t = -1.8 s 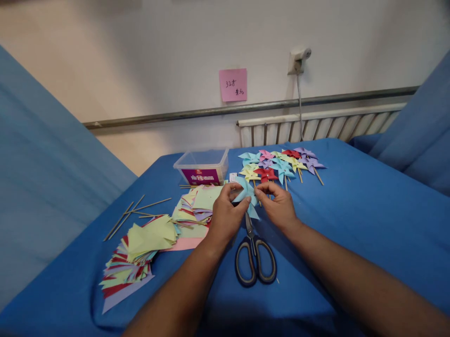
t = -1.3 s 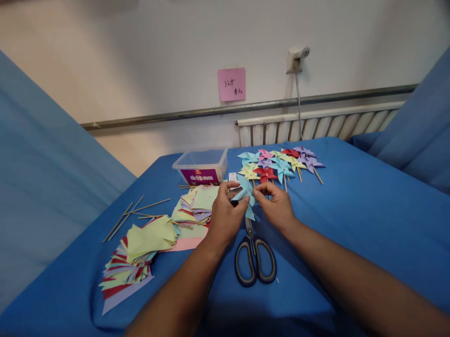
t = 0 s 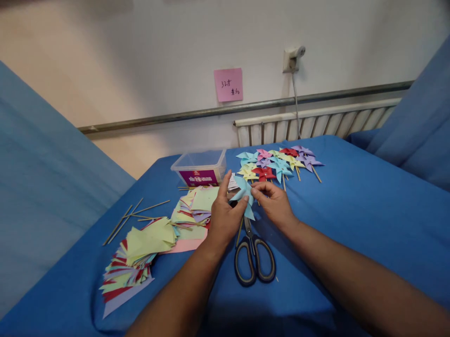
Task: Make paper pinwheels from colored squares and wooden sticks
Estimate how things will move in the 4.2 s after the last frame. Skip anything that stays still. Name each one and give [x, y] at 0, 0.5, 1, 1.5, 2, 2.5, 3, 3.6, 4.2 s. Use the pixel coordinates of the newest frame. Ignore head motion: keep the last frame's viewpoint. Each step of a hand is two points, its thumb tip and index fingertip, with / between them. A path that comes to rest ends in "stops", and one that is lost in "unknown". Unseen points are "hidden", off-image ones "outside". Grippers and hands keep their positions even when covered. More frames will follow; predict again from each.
light blue paper pinwheel on a stick: [245, 194] [249, 200] [245, 197] [237, 189] [235, 191] [233, 190] [276, 167] [297, 166] [297, 169]
left hand: [250, 198]/[231, 174] [255, 199]/[250, 196] [251, 197]/[239, 196] [239, 190]/[236, 188] [237, 191]/[233, 191] [234, 188]/[232, 189] [236, 189]/[236, 188] [244, 196]/[241, 193] [245, 197]/[242, 194]
right hand: [252, 190]/[253, 193] [254, 190]/[251, 192] [255, 192]/[251, 187] [235, 216]/[235, 213] [235, 213]/[238, 213] [238, 208]/[242, 210] [276, 182]/[279, 186] [304, 178]/[304, 182] [302, 179]/[304, 184]

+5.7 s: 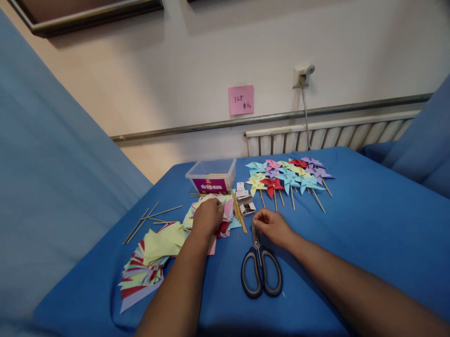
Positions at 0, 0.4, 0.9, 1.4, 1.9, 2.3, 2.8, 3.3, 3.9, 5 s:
light green pinwheel paper square: [214, 199] [217, 197] [236, 196] [259, 201] [261, 196] [253, 207] [258, 199] [252, 201] [249, 200] [251, 204]
left hand: [222, 206]/[222, 211] [218, 197]/[216, 199] [229, 193]/[225, 192] [251, 210]/[251, 197] [254, 203]/[257, 203] [250, 204]/[249, 204] [244, 198]/[249, 195] [250, 202]/[249, 200] [249, 203]/[247, 197] [256, 208]/[255, 202]
right hand: [253, 222]/[255, 223] [253, 225]/[254, 226] [257, 208]/[245, 224] [265, 202]/[260, 198] [267, 200]/[261, 197] [268, 199]/[261, 202] [264, 204]/[262, 197] [257, 210]/[259, 205] [256, 218]/[253, 212] [262, 210]/[263, 215]

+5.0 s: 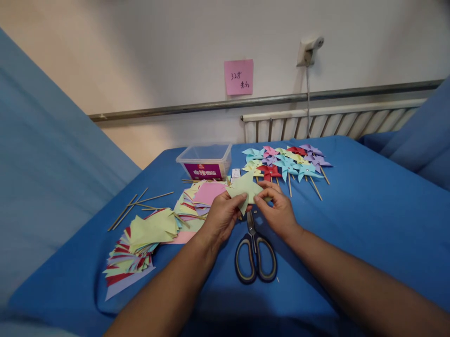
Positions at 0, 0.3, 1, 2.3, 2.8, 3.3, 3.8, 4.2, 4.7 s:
light green pinwheel paper square: [245, 191] [245, 190] [247, 193] [253, 199] [247, 194] stops
left hand: [250, 195]/[249, 189] [254, 197]/[250, 189] [251, 199]/[249, 194] [255, 200]/[253, 197] [246, 196]/[245, 194] [242, 194]/[241, 192] [248, 196]/[243, 197] [251, 199]/[243, 201] [252, 200]/[242, 204]
right hand: [257, 198]/[257, 202] [256, 199]/[257, 203] [256, 196]/[260, 187] [254, 196]/[260, 191] [257, 199]/[263, 181] [249, 209]/[244, 205] [254, 202]/[255, 206] [255, 204]/[257, 208] [254, 204]/[257, 209]

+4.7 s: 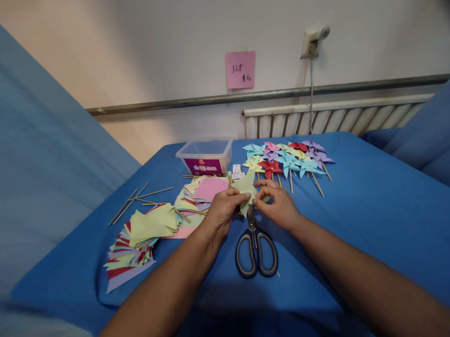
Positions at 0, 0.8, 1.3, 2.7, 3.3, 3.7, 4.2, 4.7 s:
light green pinwheel paper square: [245, 190] [252, 198] [254, 204] [244, 189] [246, 193] stops
left hand: [252, 195]/[242, 199] [252, 200]/[246, 202] [251, 207]/[246, 208] [240, 190]/[242, 183] [250, 193]/[248, 191] [253, 195]/[250, 198] [250, 193]/[248, 192] [255, 195]/[253, 196]
right hand: [254, 200]/[258, 204] [255, 195]/[256, 188] [249, 203]/[252, 193] [251, 205]/[242, 197] [252, 199]/[256, 203] [255, 195]/[259, 201] stops

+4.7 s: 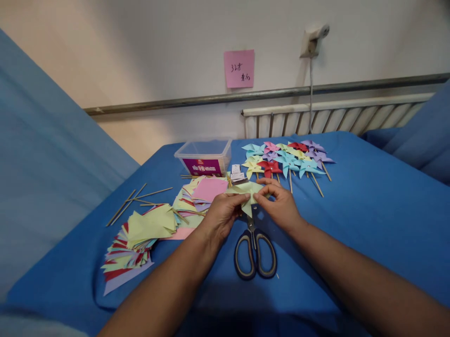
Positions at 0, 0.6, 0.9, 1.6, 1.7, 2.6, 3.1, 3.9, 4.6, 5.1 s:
light green pinwheel paper square: [247, 195] [247, 195] [247, 195] [251, 206] [252, 199] [240, 189] [244, 191] [247, 192] stops
right hand: [255, 195]/[259, 200] [255, 195]/[258, 201] [254, 196]/[258, 202] [250, 203]/[253, 192] [251, 195]/[257, 188] [256, 200]/[254, 181] [250, 203]/[249, 203] [253, 197]/[258, 203] stops

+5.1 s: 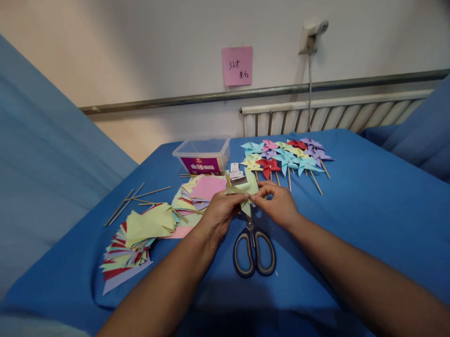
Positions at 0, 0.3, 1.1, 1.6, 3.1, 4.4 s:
light green pinwheel paper square: [246, 191] [246, 191] [232, 181] [233, 180] [237, 182] [242, 185]
left hand: [251, 195]/[248, 191] [251, 195]/[247, 189] [234, 184]/[231, 182] [235, 184]/[233, 182] [240, 185]/[237, 183] [246, 190]/[243, 189]
right hand: [251, 195]/[256, 202] [251, 194]/[256, 201] [254, 205]/[253, 206] [254, 205]/[254, 209] [260, 206]/[258, 210] [253, 195]/[250, 197]

